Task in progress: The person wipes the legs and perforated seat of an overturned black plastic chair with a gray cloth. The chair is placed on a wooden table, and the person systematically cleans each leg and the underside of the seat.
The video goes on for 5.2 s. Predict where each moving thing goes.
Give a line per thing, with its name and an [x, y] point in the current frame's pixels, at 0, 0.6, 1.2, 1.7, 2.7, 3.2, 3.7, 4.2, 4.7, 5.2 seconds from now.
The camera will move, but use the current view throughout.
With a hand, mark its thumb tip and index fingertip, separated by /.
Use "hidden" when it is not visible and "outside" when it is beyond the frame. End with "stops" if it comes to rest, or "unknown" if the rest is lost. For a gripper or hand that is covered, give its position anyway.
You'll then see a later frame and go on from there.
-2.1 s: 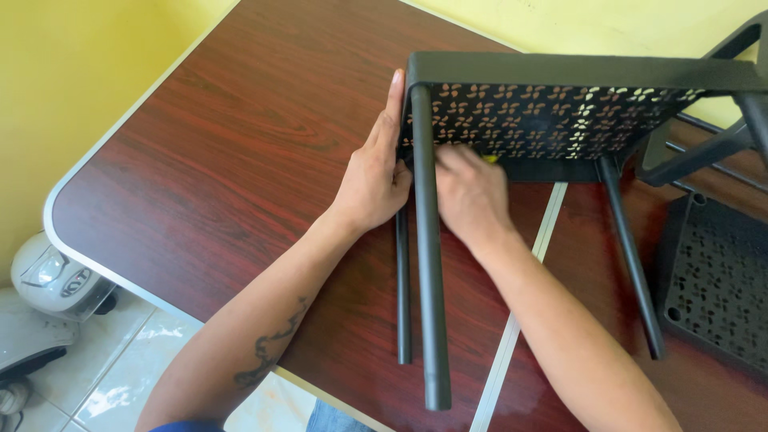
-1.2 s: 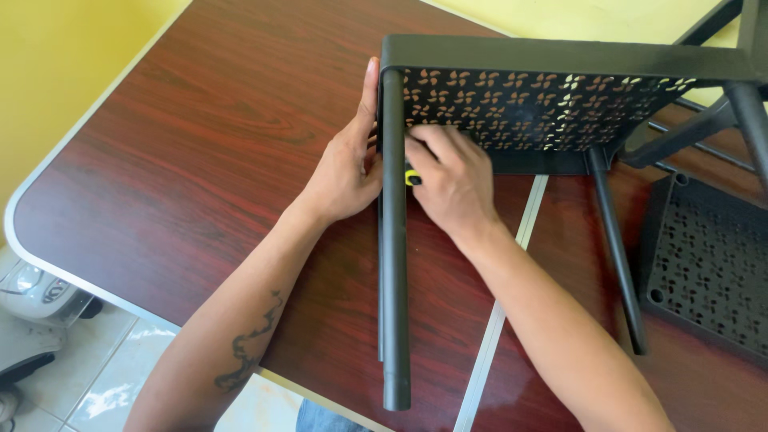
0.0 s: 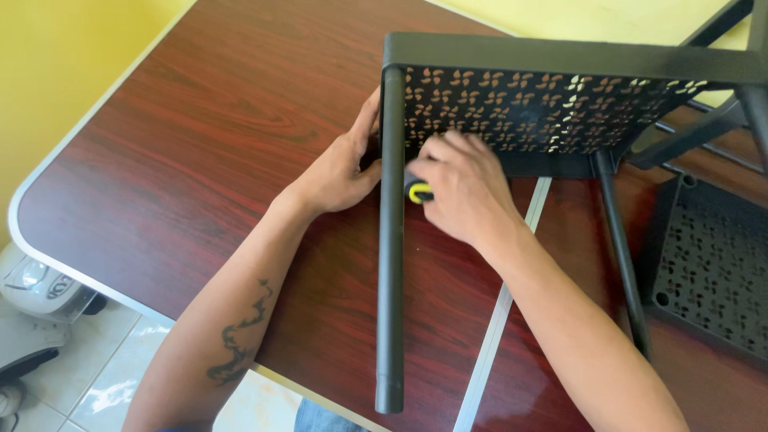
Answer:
black perforated plastic tray with four legs: [528, 110] [517, 110] [519, 110] [507, 108] [492, 116] [495, 117] [496, 112] [497, 114] [494, 113] [464, 106]
gray and yellow cloth: [420, 188] [468, 170] [438, 176] [496, 184] [606, 175] [559, 164] [551, 142] [610, 122] [590, 133] [566, 153]
left hand: [384, 163]/[385, 78] [383, 169]/[378, 93] [383, 164]/[375, 115] [372, 157]/[361, 107] [517, 262]/[510, 185] [513, 267]/[511, 186] [514, 266]/[509, 187] [513, 266]/[511, 187] [511, 266]/[510, 188] [478, 246]/[485, 174]
right hand: [433, 194]/[414, 170] [481, 180]/[464, 167] [452, 168]/[436, 159] [512, 190]/[503, 181] [596, 187]/[590, 166] [544, 168]/[541, 154] [526, 145]/[525, 138] [597, 119]/[607, 124] [577, 134]/[589, 128] [559, 153]/[578, 144]

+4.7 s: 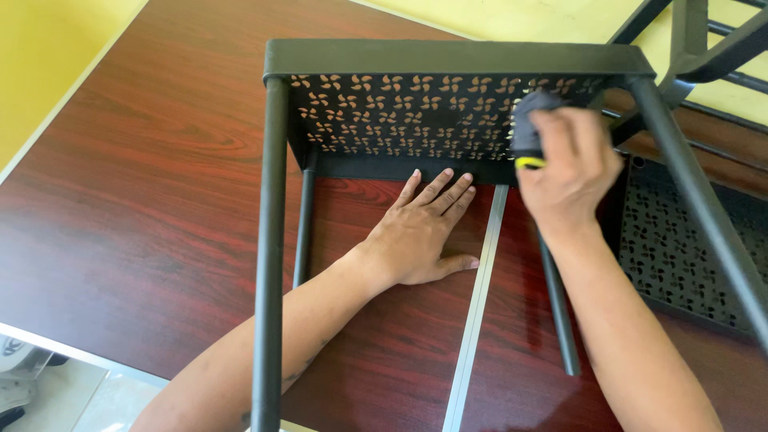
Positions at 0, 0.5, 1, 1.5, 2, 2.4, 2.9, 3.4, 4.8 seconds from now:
black perforated plastic tray with four legs: [444, 114] [413, 109] [372, 110] [332, 78] [296, 33] [357, 44] [384, 123] [400, 159] [408, 210]
gray and yellow cloth: [538, 126] [520, 150] [500, 169] [462, 194] [488, 211] [527, 182] [510, 187] [512, 222] [633, 357]
left hand: [477, 265]/[469, 187] [442, 248]/[443, 175] [420, 236]/[399, 184] [377, 172]/[331, 141] [241, 115]/[226, 81] [266, 80]/[256, 35] [316, 122]/[312, 126] [335, 146]/[334, 141] [480, 280]/[473, 270]
right hand: [526, 128]/[536, 122] [511, 148]/[528, 138] [495, 148]/[494, 123] [461, 161]/[467, 142] [470, 183]/[459, 162] [513, 156]/[507, 140] [492, 179]/[490, 161] [484, 218]/[486, 171] [529, 277]/[588, 210]

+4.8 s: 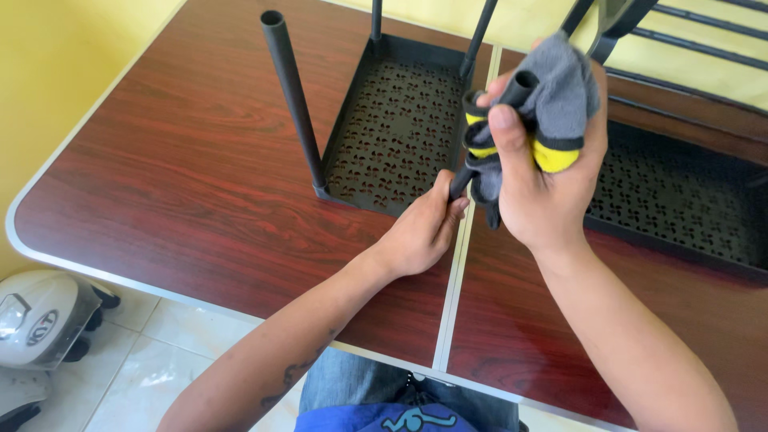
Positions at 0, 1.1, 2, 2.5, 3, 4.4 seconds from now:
black perforated plastic tray with four legs: [402, 126] [376, 119] [339, 194] [318, 190] [317, 177] [317, 170]
gray and yellow cloth: [538, 114] [531, 275] stops
black perforated plastic tray without legs: [672, 198] [681, 195] [599, 6] outside outside outside
left hand: [464, 203]/[457, 196] [358, 188]/[334, 157] [264, 146]/[294, 116] [216, 130]/[251, 107] [242, 128]/[273, 103] [354, 149]/[343, 125]
right hand: [487, 128]/[522, 80] [589, 228]/[591, 200] [534, 235]/[538, 213] [316, 98]/[284, 60] [296, 105]/[267, 58] [347, 145]/[395, 66]

